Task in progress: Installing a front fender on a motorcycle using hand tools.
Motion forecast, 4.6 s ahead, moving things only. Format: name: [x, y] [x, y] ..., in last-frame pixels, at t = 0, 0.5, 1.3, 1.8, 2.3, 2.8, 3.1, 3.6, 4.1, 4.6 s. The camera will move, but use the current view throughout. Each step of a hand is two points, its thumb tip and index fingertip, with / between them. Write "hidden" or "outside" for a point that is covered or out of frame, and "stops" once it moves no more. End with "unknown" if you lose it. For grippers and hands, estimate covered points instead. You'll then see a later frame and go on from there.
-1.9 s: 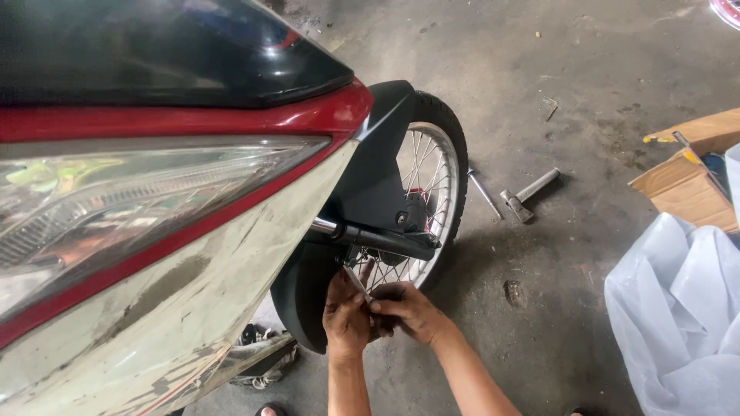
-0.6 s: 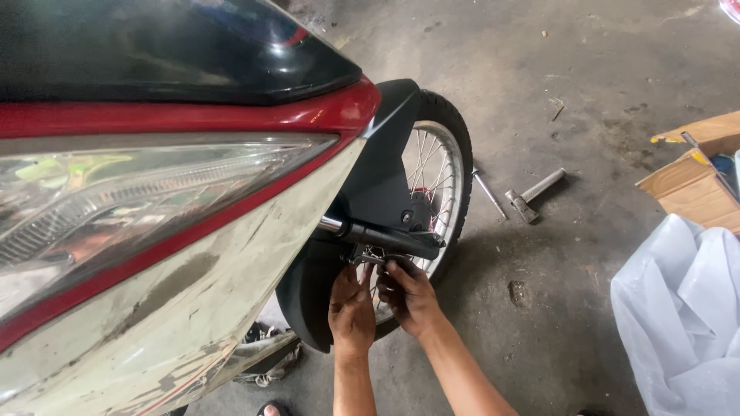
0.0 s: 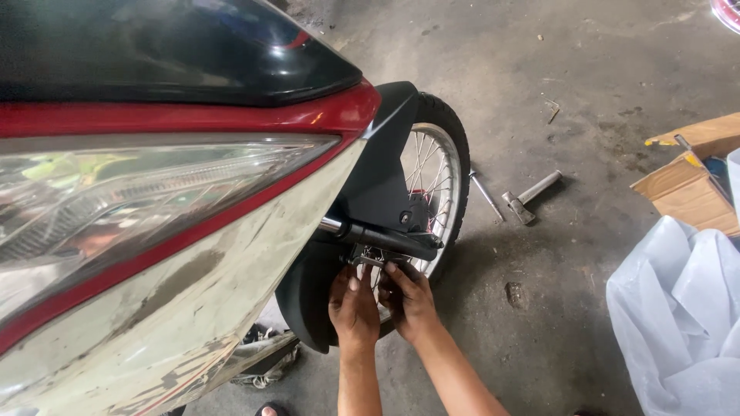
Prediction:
small silver wrench: [375, 262] [435, 264] [456, 252] [443, 247] [436, 251] hidden hidden hidden hidden hidden
left hand: [354, 281]/[347, 257] [353, 267]/[349, 248] [326, 266]/[341, 242] [323, 275]/[336, 249] [342, 287]/[341, 265] [341, 275]/[344, 261] [334, 273]/[336, 257] [331, 271]/[328, 255] [335, 271]/[328, 257] [336, 276]/[335, 254]
right hand: [389, 266]/[385, 266] [440, 266]/[436, 274] [494, 250]/[486, 255] [467, 249]/[462, 247] [440, 244]/[437, 236] [440, 226]/[434, 220] [419, 227]/[414, 216] [399, 236]/[388, 217] [391, 229]/[384, 208] [401, 228]/[395, 213]

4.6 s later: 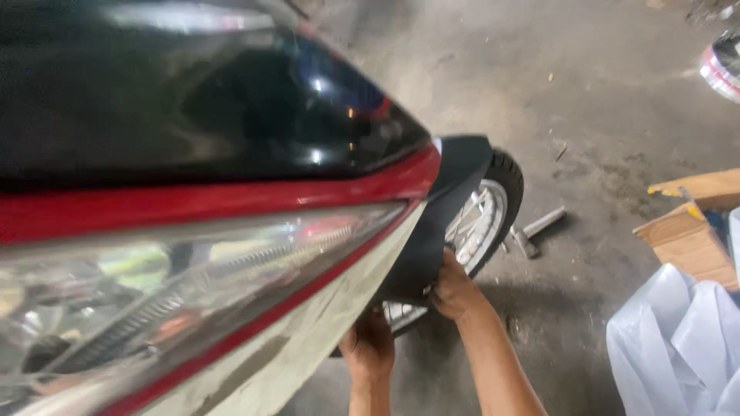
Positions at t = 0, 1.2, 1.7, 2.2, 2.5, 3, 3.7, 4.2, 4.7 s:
right hand: [414, 267]/[408, 251] [409, 258]/[407, 240] [420, 239]/[412, 228] [409, 273]/[409, 249] [410, 265]/[408, 252] [420, 230]/[407, 226] [413, 251]/[409, 252] [417, 252]/[412, 243] [408, 242]/[405, 235]

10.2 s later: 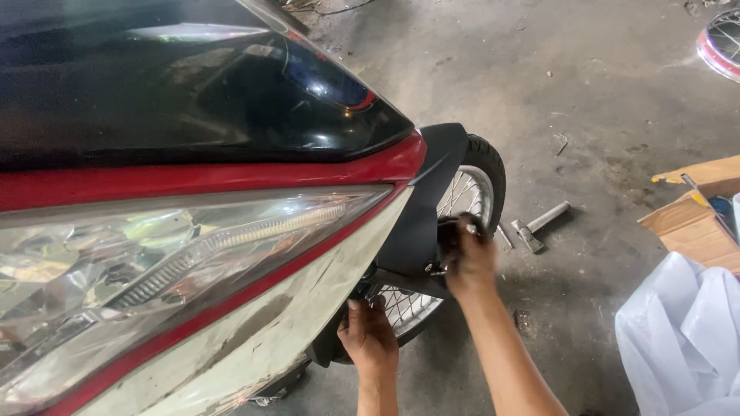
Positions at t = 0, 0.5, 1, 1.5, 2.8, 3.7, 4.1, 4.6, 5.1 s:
small silver wrench: hidden [389, 320] [367, 304] [362, 303] [370, 296] [366, 306] [369, 303] [371, 307] [386, 289]
left hand: [350, 301]/[352, 290] [353, 306]/[356, 292] [365, 325]/[362, 311] [354, 323]/[358, 314] [377, 319]/[372, 306] [362, 321]/[362, 312] [364, 310]/[366, 298] [370, 317]/[371, 304] [373, 316]/[371, 295]
right hand: [453, 224]/[452, 213] [403, 319]/[396, 316] [377, 298]/[376, 286] [369, 300]/[366, 286] [373, 312]/[368, 300] [376, 303]/[370, 303] [375, 305]/[368, 300] [389, 314]/[382, 307] [404, 288]/[402, 282]

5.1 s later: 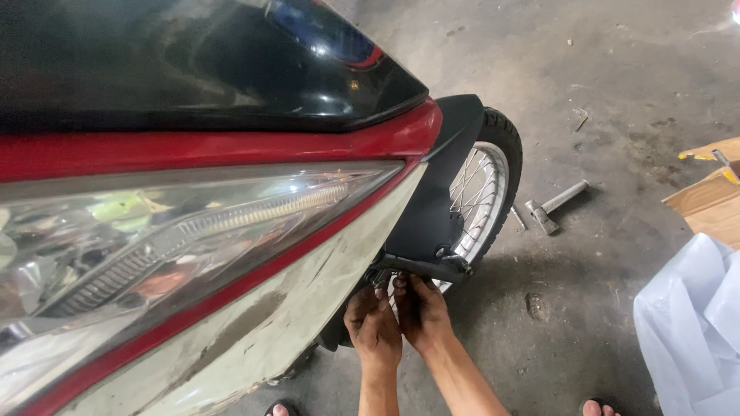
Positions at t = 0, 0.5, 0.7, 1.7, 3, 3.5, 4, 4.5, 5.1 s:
small silver wrench: [393, 278] [379, 297] [375, 297] [393, 284] hidden hidden [357, 304] [370, 291] [371, 295]
left hand: [379, 306]/[377, 285] [387, 316]/[384, 293] [385, 314]/[379, 297] [395, 302]/[386, 277] [377, 308]/[367, 291] [376, 317]/[369, 299] [396, 320]/[395, 306] [363, 315]/[366, 301] [361, 327]/[358, 317]
right hand: [412, 277]/[410, 271] [388, 310]/[384, 300] [387, 311]/[380, 297] [411, 277]/[407, 281] [375, 305]/[367, 293] [373, 315]/[364, 299] [379, 304]/[370, 303] [379, 313]/[372, 305] [377, 298]/[373, 303]

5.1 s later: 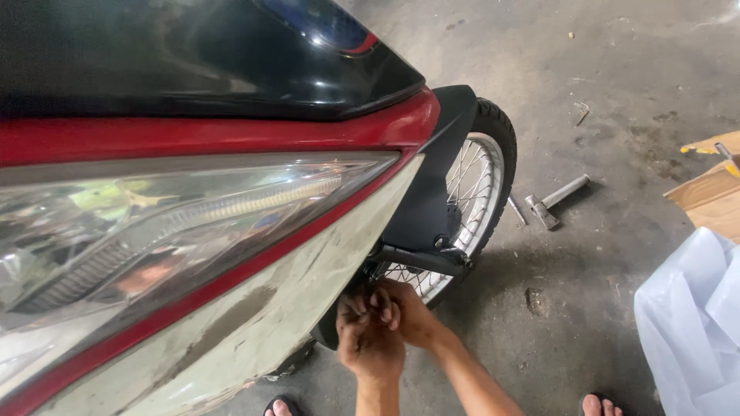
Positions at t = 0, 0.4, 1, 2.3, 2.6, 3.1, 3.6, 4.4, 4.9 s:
small silver wrench: [372, 289] [366, 290] [399, 264] [401, 265] [395, 270] [375, 288] [399, 266] [378, 302] [399, 269]
left hand: [362, 321]/[359, 311] [363, 326]/[362, 312] [382, 322]/[378, 314] [376, 325]/[376, 310] [384, 323]/[383, 306] [376, 323]/[377, 311] [376, 324]/[375, 311] [371, 324]/[369, 306] [379, 322]/[375, 306]
right hand: [378, 291]/[374, 296] [369, 315]/[367, 311] [415, 271]/[410, 273] [409, 276]/[402, 277] [409, 272]/[403, 275] [378, 311]/[370, 301] [409, 276]/[403, 283] [376, 309]/[372, 295] [411, 271]/[406, 278]

